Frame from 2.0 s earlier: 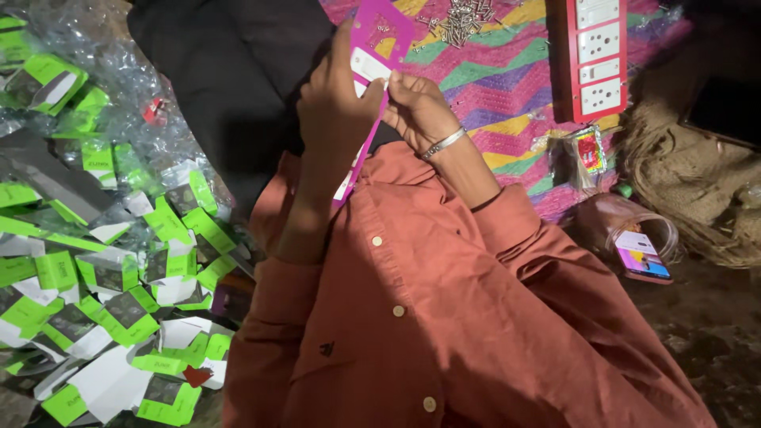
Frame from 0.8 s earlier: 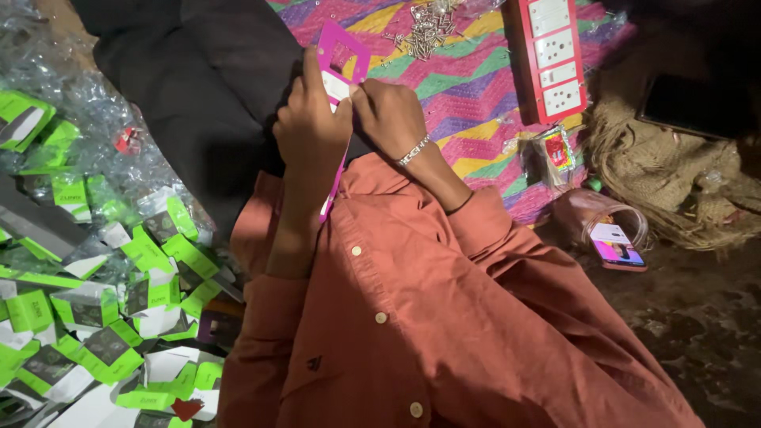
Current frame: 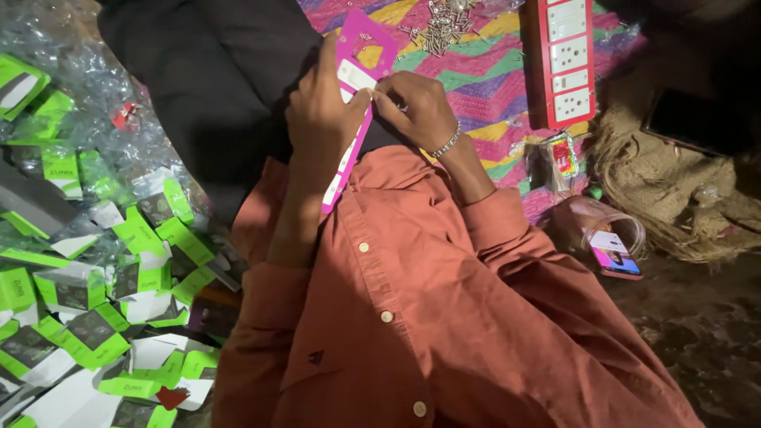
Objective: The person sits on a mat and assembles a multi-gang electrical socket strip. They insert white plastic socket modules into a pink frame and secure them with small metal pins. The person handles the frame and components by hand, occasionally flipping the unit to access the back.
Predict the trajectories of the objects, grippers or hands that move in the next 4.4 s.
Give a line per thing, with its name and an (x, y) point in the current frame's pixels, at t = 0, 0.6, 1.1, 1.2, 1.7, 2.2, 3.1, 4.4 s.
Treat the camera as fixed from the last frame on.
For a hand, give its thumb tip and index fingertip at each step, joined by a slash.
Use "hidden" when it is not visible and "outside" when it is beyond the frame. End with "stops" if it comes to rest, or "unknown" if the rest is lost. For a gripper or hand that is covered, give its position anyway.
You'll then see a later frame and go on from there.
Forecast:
pink socket frame with white modules: (353, 107) (327, 78) (352, 85) (339, 83) (365, 76) (364, 91) (356, 113) (349, 115)
small metal screw: hidden hidden hidden hidden hidden (374, 62) (379, 83) (375, 88)
left hand: (367, 93)/(332, 29) (345, 46)/(346, 25) (374, 53)/(372, 37) (365, 48)/(364, 35) (379, 41)/(358, 4) (383, 53)/(347, 4) (375, 80)/(361, 46) (365, 86)/(353, 54)
right hand: (375, 96)/(383, 92) (444, 58)/(448, 52) outside outside (454, 23)/(468, 4) (388, 63)/(393, 56) (381, 83)/(386, 74) (379, 101)/(378, 94)

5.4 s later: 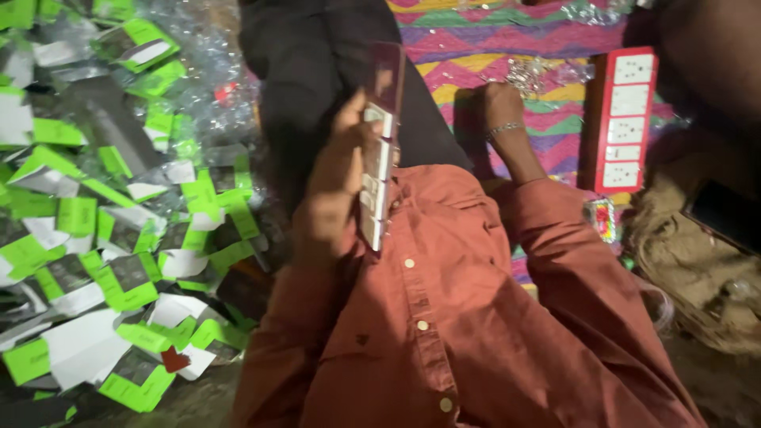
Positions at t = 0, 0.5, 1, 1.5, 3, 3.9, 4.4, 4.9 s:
pink socket frame with white modules: (379, 149) (396, 157) (394, 165) (400, 161) (389, 164) stops
left hand: (381, 124)/(384, 89) (384, 138)/(412, 85) (384, 141)/(409, 87) (396, 143)/(415, 95) (377, 140)/(390, 102) (374, 141)/(386, 99) stops
right hand: (473, 84)/(474, 87) (468, 81)/(468, 89) (409, 141)/(415, 136) (413, 140)/(422, 135) (395, 136)/(400, 131) (393, 145)/(394, 135) (393, 143)/(395, 134) (475, 91)/(480, 86)

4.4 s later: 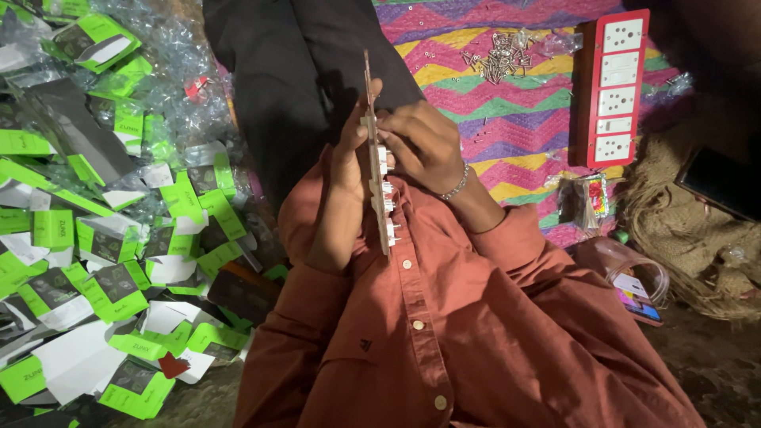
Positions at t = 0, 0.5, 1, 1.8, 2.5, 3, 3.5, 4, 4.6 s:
left hand: (363, 130)/(372, 84) (358, 129)/(373, 83) (359, 135)/(377, 87) (356, 131)/(377, 85) (367, 125)/(382, 79) (365, 123)/(379, 79) (369, 126)/(381, 88) (376, 131)/(389, 101) (373, 127)/(387, 93)
right hand: (383, 132)/(384, 122) (465, 70)/(470, 64) (450, 77)/(454, 76) (400, 70)/(404, 65) (425, 105)/(421, 106) (388, 122)/(386, 114) (408, 105)/(391, 116) (401, 101)/(411, 123) (394, 120)/(407, 134)

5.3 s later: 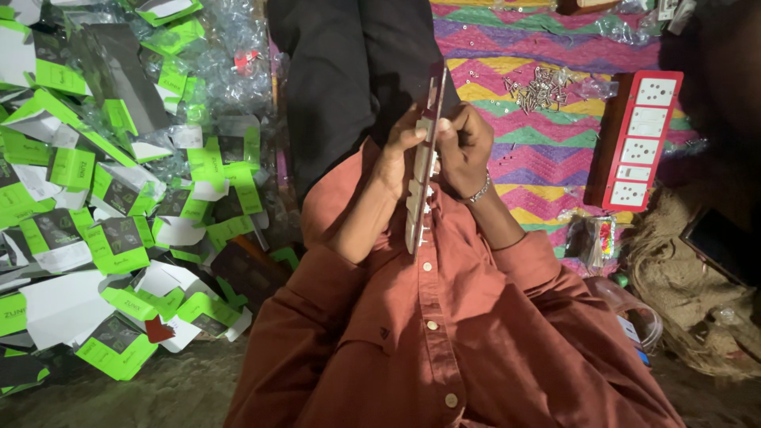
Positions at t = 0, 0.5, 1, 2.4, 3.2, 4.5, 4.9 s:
pink socket frame with white modules: (427, 158) (418, 159) (411, 163) (419, 167) (431, 161) stops
left hand: (420, 130)/(434, 101) (411, 127)/(427, 92) (404, 132)/(419, 97) (425, 137)/(424, 100) (453, 137)/(424, 87) (445, 142)/(421, 90) (444, 142)/(420, 90)
right hand: (440, 117)/(451, 134) (430, 134)/(435, 130) (425, 137)/(427, 135) (448, 131)/(438, 132) (468, 129)/(450, 139) (453, 134)/(459, 143) (454, 141)/(464, 132)

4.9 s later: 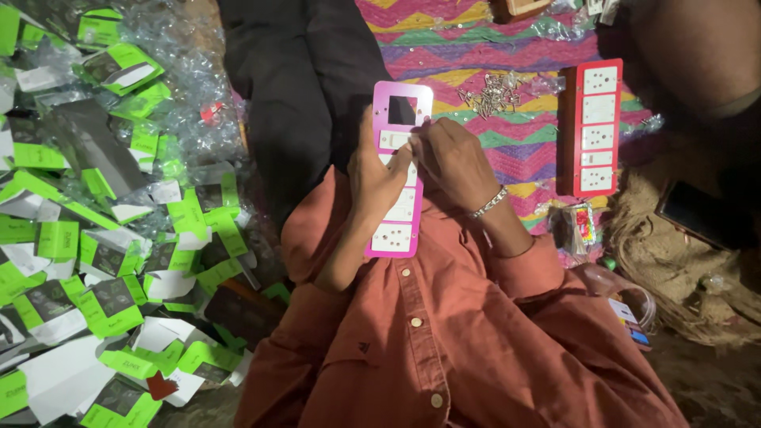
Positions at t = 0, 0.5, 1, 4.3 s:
pink socket frame with white modules: (398, 170) (356, 176) outside outside
left hand: (406, 147)/(373, 102) (359, 155)/(327, 113) unknown
right hand: (413, 144)/(420, 134) (497, 88)/(507, 89) (534, 50)/(544, 39) unknown

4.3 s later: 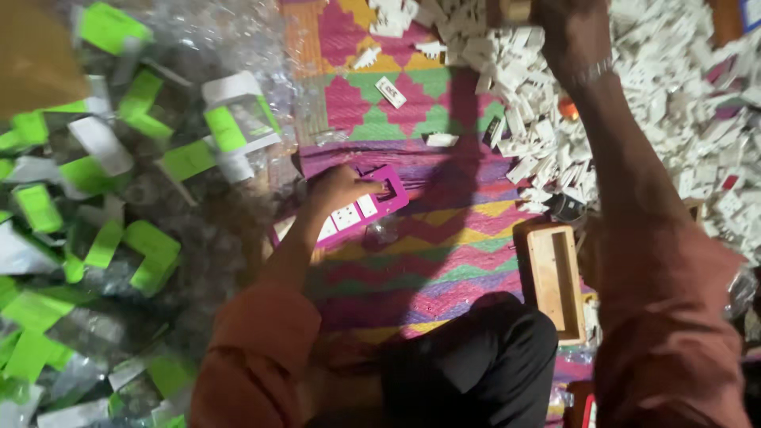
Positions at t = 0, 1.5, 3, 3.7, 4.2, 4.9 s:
pink socket frame with white modules: (342, 213) outside outside outside outside outside
left hand: (389, 192)/(376, 189) outside outside outside outside outside

